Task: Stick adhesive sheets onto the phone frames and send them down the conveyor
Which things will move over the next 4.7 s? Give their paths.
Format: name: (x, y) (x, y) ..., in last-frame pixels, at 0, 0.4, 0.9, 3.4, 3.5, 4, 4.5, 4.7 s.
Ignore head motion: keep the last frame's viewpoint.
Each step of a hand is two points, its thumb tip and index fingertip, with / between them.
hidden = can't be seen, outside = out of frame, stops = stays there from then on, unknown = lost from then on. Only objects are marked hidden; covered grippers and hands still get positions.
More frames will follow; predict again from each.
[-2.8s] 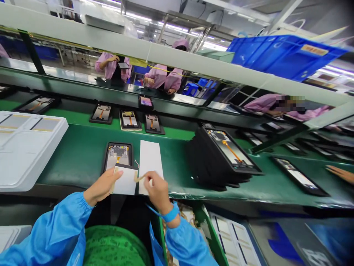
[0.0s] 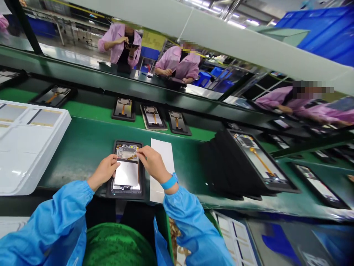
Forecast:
black tablet frame with orange ribbon cable: (179, 123) (179, 123) (179, 123) (201, 122) (202, 111) (167, 154) (124, 158) (131, 160)
flat silver-white adhesive-backed battery: (126, 173) (128, 173) (128, 173) (123, 110) stops
long white sticker backing sheet: (162, 168) (162, 168) (162, 168) (162, 168) (162, 168) (162, 168) (168, 173) (168, 174)
left hand: (123, 164)/(121, 161) (123, 163)/(121, 161) (123, 164)/(121, 161) (143, 126)/(145, 124) (156, 132)/(158, 130) (159, 152)/(154, 141) (114, 159)/(110, 146) (128, 170)/(126, 155)
right hand: (139, 154)/(136, 154) (147, 158)/(144, 154) (140, 173)/(135, 172) (195, 128)/(199, 126) (205, 123)/(207, 122) (183, 183)/(183, 165) (189, 204)/(185, 195) (174, 195)/(174, 186)

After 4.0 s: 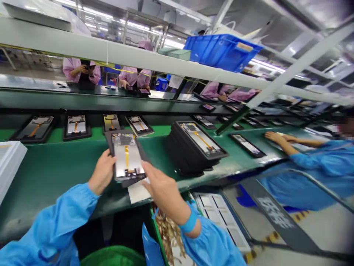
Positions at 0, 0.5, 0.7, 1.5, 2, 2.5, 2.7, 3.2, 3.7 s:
black tablet frame with orange ribbon cable: (126, 156) (95, 173) (100, 173) (97, 172) stops
long white sticker backing sheet: (138, 185) (142, 173) (143, 174) (140, 175) (138, 173) stops
small gray adhesive patch: hidden hidden hidden hidden (130, 166) (95, 163) (94, 163) (93, 160) (96, 157)
left hand: (119, 156)/(116, 148) (84, 177)/(78, 166) (100, 183)/(95, 169) (141, 195)/(145, 185) (124, 191)/(131, 181) (85, 178)/(91, 170) (86, 175)/(93, 167) (93, 172)/(95, 163) (13, 174)/(15, 173)
right hand: (145, 177)/(142, 162) (160, 194)/(157, 187) (148, 191)/(147, 183) (154, 190)/(150, 187) (131, 162)/(131, 165) (96, 159)/(96, 162) (96, 160)/(96, 162) (97, 158)/(97, 159) (96, 151)/(99, 151)

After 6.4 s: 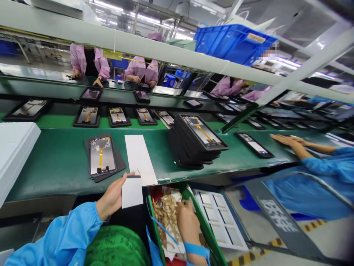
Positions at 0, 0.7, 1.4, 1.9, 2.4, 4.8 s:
black tablet frame with orange ribbon cable: (102, 156) (102, 156) (102, 156) (102, 156) (102, 156) (91, 112)
black tablet frame with orange ribbon cable: (145, 116) (145, 116) (145, 116) (145, 116) (145, 116) (166, 115)
flat silver-white adhesive-backed battery: (132, 191) (92, 181) (99, 157) (104, 156) (104, 156) (91, 114)
left hand: (128, 174)/(136, 174) (84, 172)/(84, 167) (97, 150)/(92, 149) (103, 149)/(97, 147) (103, 149)/(97, 148) (88, 111)/(82, 110)
right hand: (174, 200)/(172, 202) (107, 163)/(101, 156) (110, 143)/(108, 142) (112, 142)/(109, 144) (111, 150)/(109, 150) (161, 118)/(164, 116)

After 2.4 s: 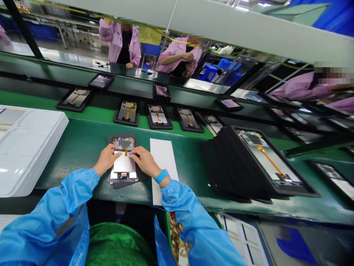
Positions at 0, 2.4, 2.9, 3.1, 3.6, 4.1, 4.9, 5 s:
black tablet frame with orange ribbon cable: (124, 160) (115, 107) (126, 109) stops
black tablet frame with orange ribbon cable: (189, 120) (204, 116) (209, 111) (209, 110) (136, 174) (121, 171) stops
flat silver-white adhesive-backed battery: (124, 162) (115, 109) (126, 111) stops
left hand: (124, 154)/(118, 150) (112, 105)/(107, 103) (125, 110)/(125, 104) (146, 120)/(145, 117) (128, 168)/(128, 158) (130, 179)/(135, 170) (155, 201)/(160, 188) (155, 202)/(160, 188)
right hand: (133, 155)/(130, 155) (197, 123)/(202, 121) (202, 119)/(207, 116) (208, 115)/(213, 109) (152, 226)/(149, 208) (169, 191)/(167, 187) (174, 191)/(172, 193) (172, 184)/(172, 186)

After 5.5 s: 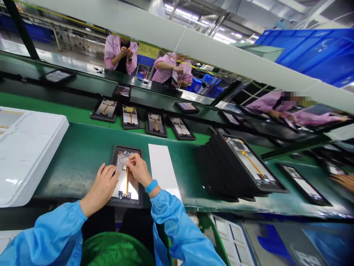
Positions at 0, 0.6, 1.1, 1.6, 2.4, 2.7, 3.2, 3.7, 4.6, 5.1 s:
flat silver-white adhesive-backed battery: hidden hidden outside (10, 190) (136, 196) (151, 212) (155, 206) (164, 219) (148, 216) (101, 193)
tan adhesive liner strips: hidden hidden hidden hidden (143, 186) (168, 193) (150, 211) (153, 217) hidden hidden
left hand: (116, 180)/(122, 175) (123, 176)/(127, 168) (103, 166)/(101, 160) unknown
right hand: (127, 163)/(129, 161) (128, 161)/(128, 160) (130, 155)/(130, 156) (132, 156)/(132, 155) (148, 206)/(141, 204) (180, 200)/(176, 198) (151, 230)/(143, 222) (154, 229)/(149, 230) (152, 218)/(146, 199) (133, 171)/(129, 167)

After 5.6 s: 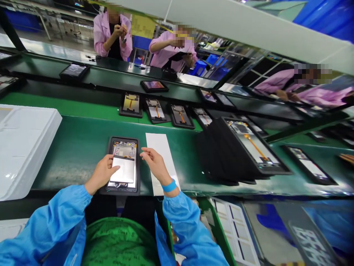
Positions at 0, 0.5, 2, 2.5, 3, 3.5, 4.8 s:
black tablet frame with orange ribbon cable: (122, 166) (122, 166) (123, 166) (114, 123) (114, 105) (118, 106) (118, 106)
black tablet frame with orange ribbon cable: (181, 116) (181, 116) (181, 116) (181, 116) (200, 114) (193, 112) (116, 164)
flat silver-white adhesive-backed battery: (122, 170) (124, 170) (123, 171) (114, 126) (114, 105) (119, 108) (119, 108)
left hand: (122, 166)/(117, 159) (123, 166)/(117, 158) (115, 165)/(107, 153) (108, 123)/(97, 115) (110, 106)/(108, 102) (195, 107)/(192, 116) (151, 189)/(159, 182)
right hand: (143, 154)/(142, 149) (140, 163)/(137, 159) (131, 174)/(133, 162) (181, 141)/(183, 134) (191, 122)/(196, 119) (199, 119)/(197, 118) (165, 182)/(162, 177)

